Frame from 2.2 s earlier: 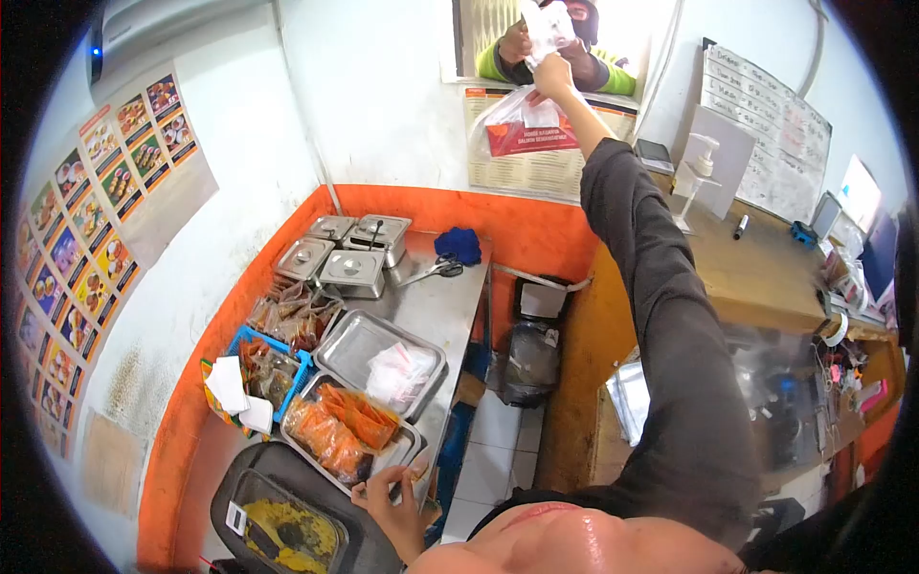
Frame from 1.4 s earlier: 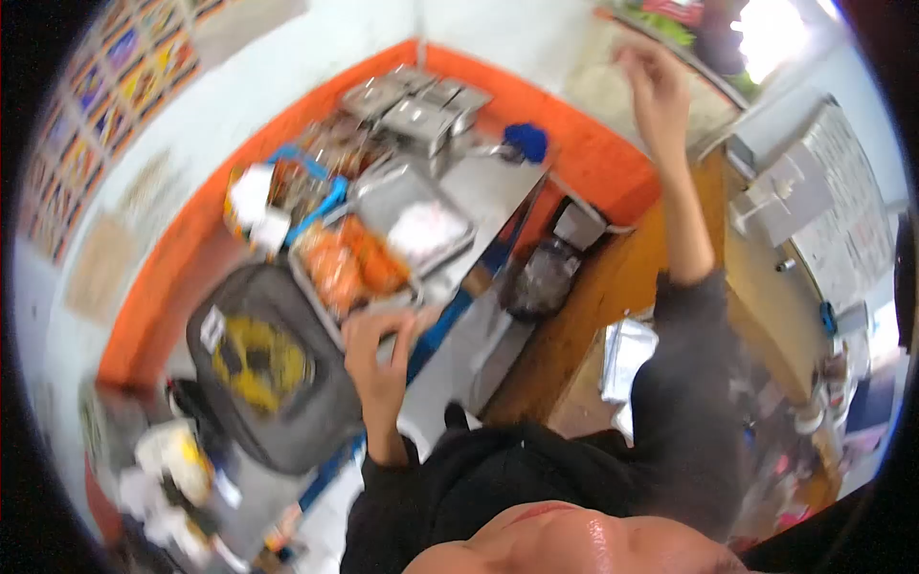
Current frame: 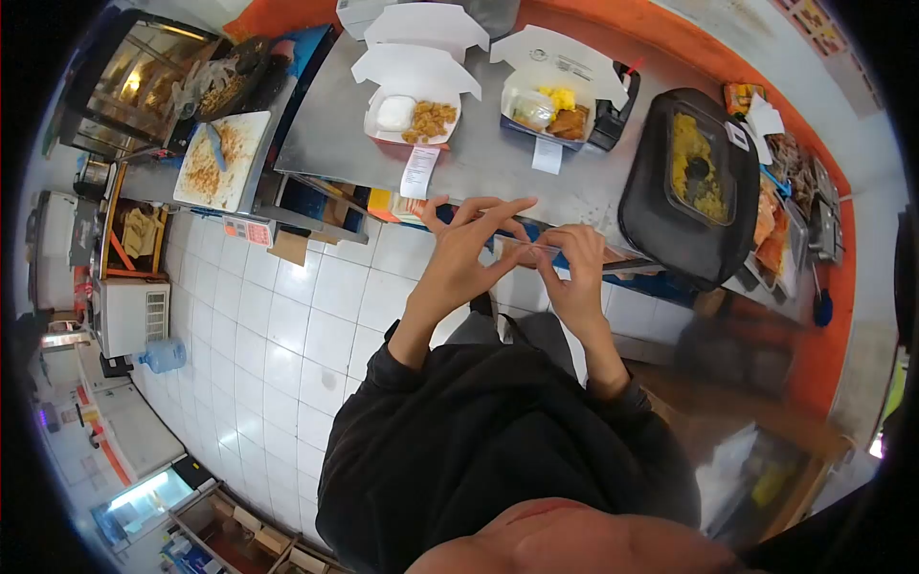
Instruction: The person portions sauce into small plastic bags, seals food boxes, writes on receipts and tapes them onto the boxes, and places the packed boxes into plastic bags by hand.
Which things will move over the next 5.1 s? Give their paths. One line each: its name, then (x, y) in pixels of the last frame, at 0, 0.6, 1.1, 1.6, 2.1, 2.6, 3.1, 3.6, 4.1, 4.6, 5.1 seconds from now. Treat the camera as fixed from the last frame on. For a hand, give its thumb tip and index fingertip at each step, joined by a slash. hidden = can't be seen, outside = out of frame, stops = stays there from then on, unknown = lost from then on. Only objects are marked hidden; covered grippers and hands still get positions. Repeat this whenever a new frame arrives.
small clear sauce bag: (527, 257) (497, 175) (524, 84) (432, 88) (532, 116) stops
red pen: (633, 70) (633, 70) (633, 70) (633, 70) (633, 70) (633, 70) (633, 70) (633, 70) (635, 61) (553, 161) (564, 167)
left hand: (521, 253)/(531, 204) (480, 143)/(469, 88) (402, 48)/(378, 14) (384, 101)/(367, 67) (367, 246)/(359, 240) (375, 256)/(391, 244) (403, 221)/(409, 209) (537, 152)/(533, 144) stops
right hand: (533, 252)/(543, 242) (505, 146)/(510, 136) (511, 43)/(517, 41) (423, 56)/(428, 54) (519, 80)/(517, 81) (546, 169)/(541, 168) (586, 159)/(584, 154) (646, 72)/(645, 70) (638, 60)/(638, 62) (545, 151)/(551, 149) (548, 153)/(554, 156)

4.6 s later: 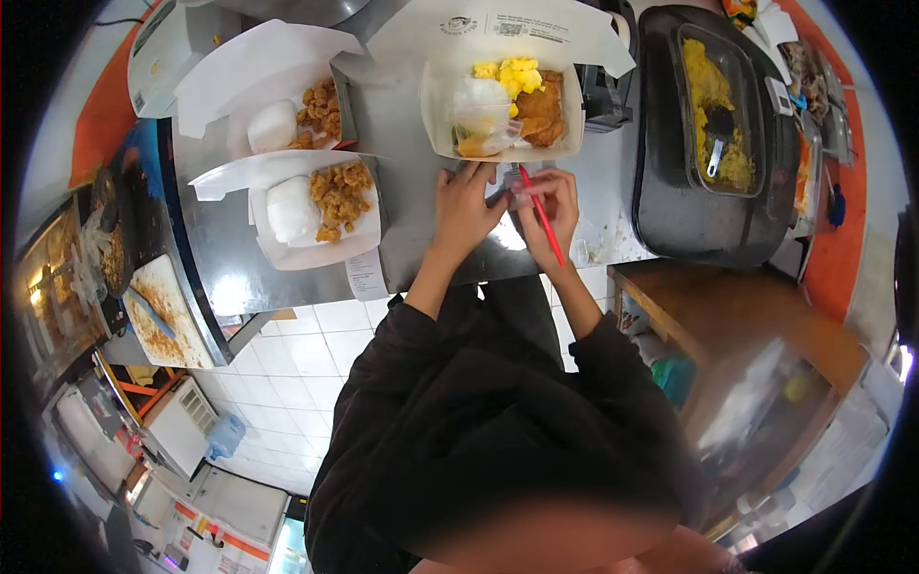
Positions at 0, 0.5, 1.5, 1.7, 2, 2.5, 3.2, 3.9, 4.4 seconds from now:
orange Mang Katsu food box: (503, 108) (503, 108) (503, 108) (503, 108) (503, 108) (503, 108) (508, 109) (505, 154) (514, 157)
red pen: (541, 215) (554, 201) (561, 199) (562, 201) (576, 202) outside stops
left hand: (509, 196)/(498, 166) (510, 199)/(497, 173) (513, 201)/(494, 178) (511, 200)/(495, 177) (507, 200)/(494, 175) outside (526, 61)/(510, 60) (481, 156)/(441, 119) (426, 134)/(441, 141)
right hand: (522, 193)/(531, 190) (522, 177)/(534, 181) (531, 187)/(543, 189) (532, 189)/(545, 190) (540, 194)/(553, 194) outside (539, 173)/(547, 150) (557, 142)/(586, 110) (594, 112)/(580, 132)

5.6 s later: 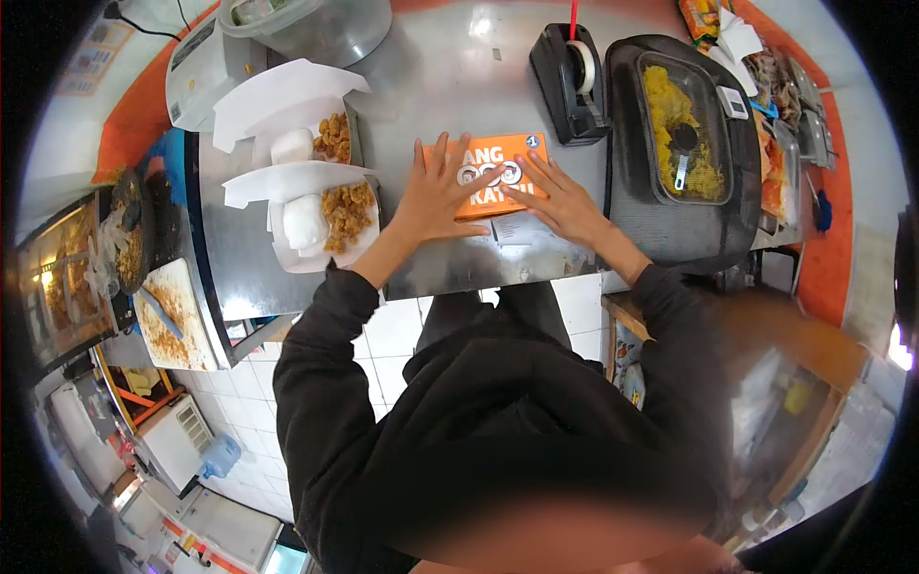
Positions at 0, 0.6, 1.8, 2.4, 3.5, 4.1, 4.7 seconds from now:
orange Mang Katsu food box: (488, 177) (488, 175) (488, 175) (488, 175) (554, 293) (713, 458) (743, 461)
white paper receipt: (514, 231) (514, 231) (514, 231) (487, 182) (558, 308) (713, 464) (744, 466)
piece of clear tape: hidden hidden (591, 112) (573, 154) hidden hidden hidden
left hand: (482, 219)/(505, 173) (481, 214)/(504, 170) (488, 235)/(483, 229) (487, 184)/(481, 168) (519, 317)/(538, 268) (727, 425)/(746, 413) (778, 339)/(783, 337)
right hand: (533, 205)/(509, 185) (603, 130)/(593, 138) (588, 113)/(583, 118) (577, 155)/(573, 156) (553, 316)/(547, 255) (685, 460)/(712, 461) (751, 392)/(768, 382)

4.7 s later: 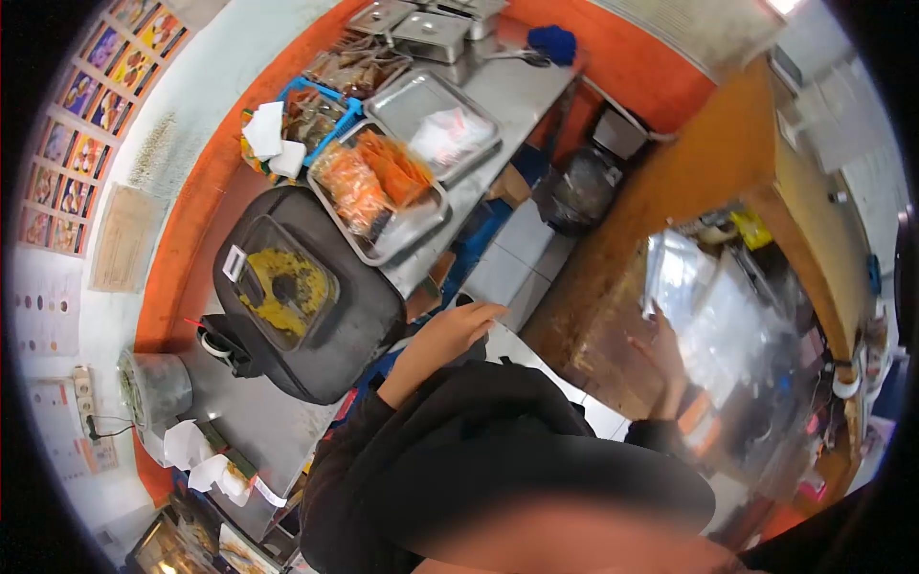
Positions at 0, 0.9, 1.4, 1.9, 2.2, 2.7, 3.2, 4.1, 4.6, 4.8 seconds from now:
small clear sauce bag: hidden (440, 132) (446, 101) (473, 66) (477, 51) (458, 43) (447, 43) (419, 78) (399, 38) (391, 31)
square steel pan lid: (379, 16) (379, 16) (379, 16) (379, 16) (379, 16) (379, 16) (379, 16) (375, 15) (434, 22) (434, 22)
left hand: (492, 326)/(504, 310) (433, 141)/(426, 133) (443, 106)/(436, 106) (477, 69)/(476, 71) (474, 50)/(475, 56) (457, 44)/(457, 49) (456, 50)/(453, 49) (389, 89)/(405, 79) (383, 36)/(390, 41) (386, 21)/(383, 37)
right hand: (629, 342)/(654, 300) (461, 136)/(458, 129) (453, 90)/(448, 90) (477, 59)/(481, 63) (483, 46)/(484, 46) (463, 42)/(466, 40) (461, 41)/(447, 34) (369, 15)/(363, 8) (430, 29)/(417, 18) (408, 8)/(404, 6)

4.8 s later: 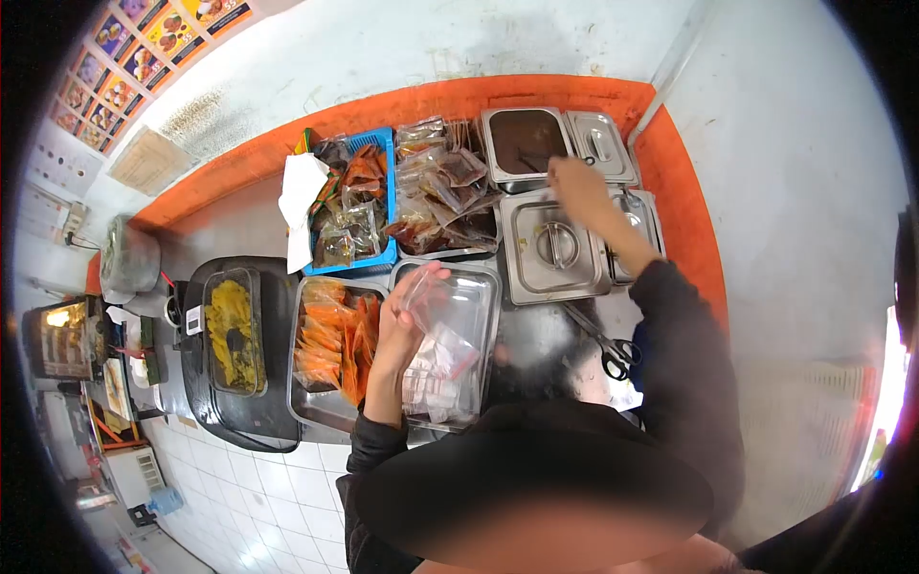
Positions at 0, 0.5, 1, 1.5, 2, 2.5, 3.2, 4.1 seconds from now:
small clear sauce bag: (427, 298) (417, 306) (448, 227) (472, 135) (485, 111) (508, 120) (521, 129) (520, 128)
long dark sauce spoon: (553, 161) (548, 147) (543, 134) (533, 143) (546, 134) (574, 138) (569, 120) (557, 120)
left hand: (406, 315)/(437, 265) (394, 313)/(422, 275) (459, 238)/(454, 199) (494, 138)/(480, 122) (510, 113)/(485, 98) (531, 128)/(504, 109) (544, 138)/(519, 114) (545, 132)/(520, 116)
right hand: (552, 183)/(553, 173) (554, 118)/(551, 111) (564, 134)/(563, 131) (548, 146)/(545, 145) (569, 145)/(564, 141) (598, 154)/(596, 148) (606, 138)/(603, 129) (603, 149)/(591, 127)

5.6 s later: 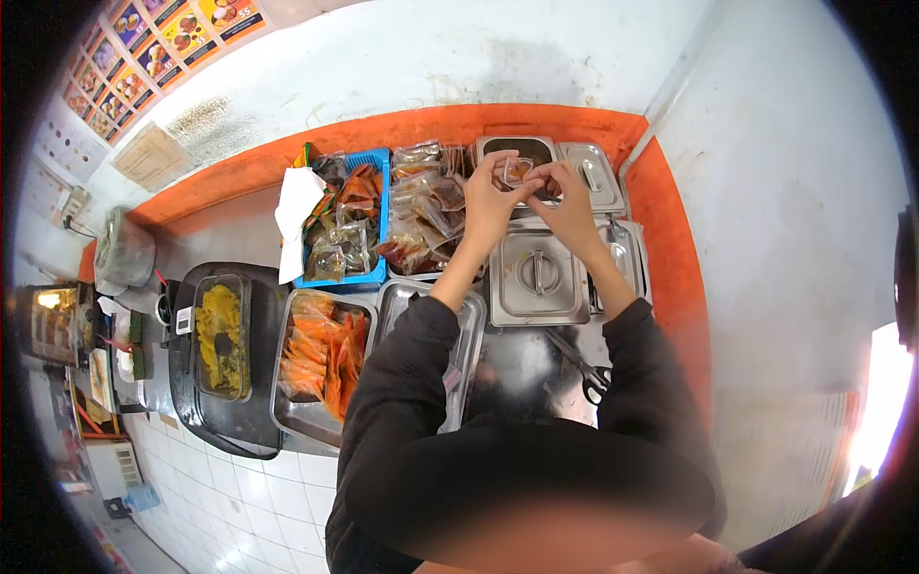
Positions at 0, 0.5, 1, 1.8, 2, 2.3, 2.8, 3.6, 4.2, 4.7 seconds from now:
small clear sauce bag: (515, 175) (522, 261) (504, 321) (498, 361) (441, 354) (355, 408) (320, 475) (220, 540) (158, 494) (109, 390)
square steel pan lid: (538, 274) (538, 274) (538, 274) (538, 274) (538, 274) (536, 272) (519, 169) hidden hidden hidden
left hand: (537, 182)/(514, 158) (500, 245)/(500, 243) (481, 315)/(476, 306) (488, 359)/(472, 357) (426, 367)/(407, 375) (347, 421)/(337, 439) (306, 483)/(300, 502) (222, 543)/(216, 547) (157, 492)/(150, 491) (127, 444)/(127, 438)
right hand: (531, 194)/(534, 181) (548, 254)/(549, 248) (529, 313)/(531, 306) (515, 358)/(528, 348) (530, 279)/(545, 275) (530, 263)/(535, 237) (510, 161)/(509, 140) (223, 535)/(218, 533) (159, 490)/(158, 486) (106, 382)/(108, 380)

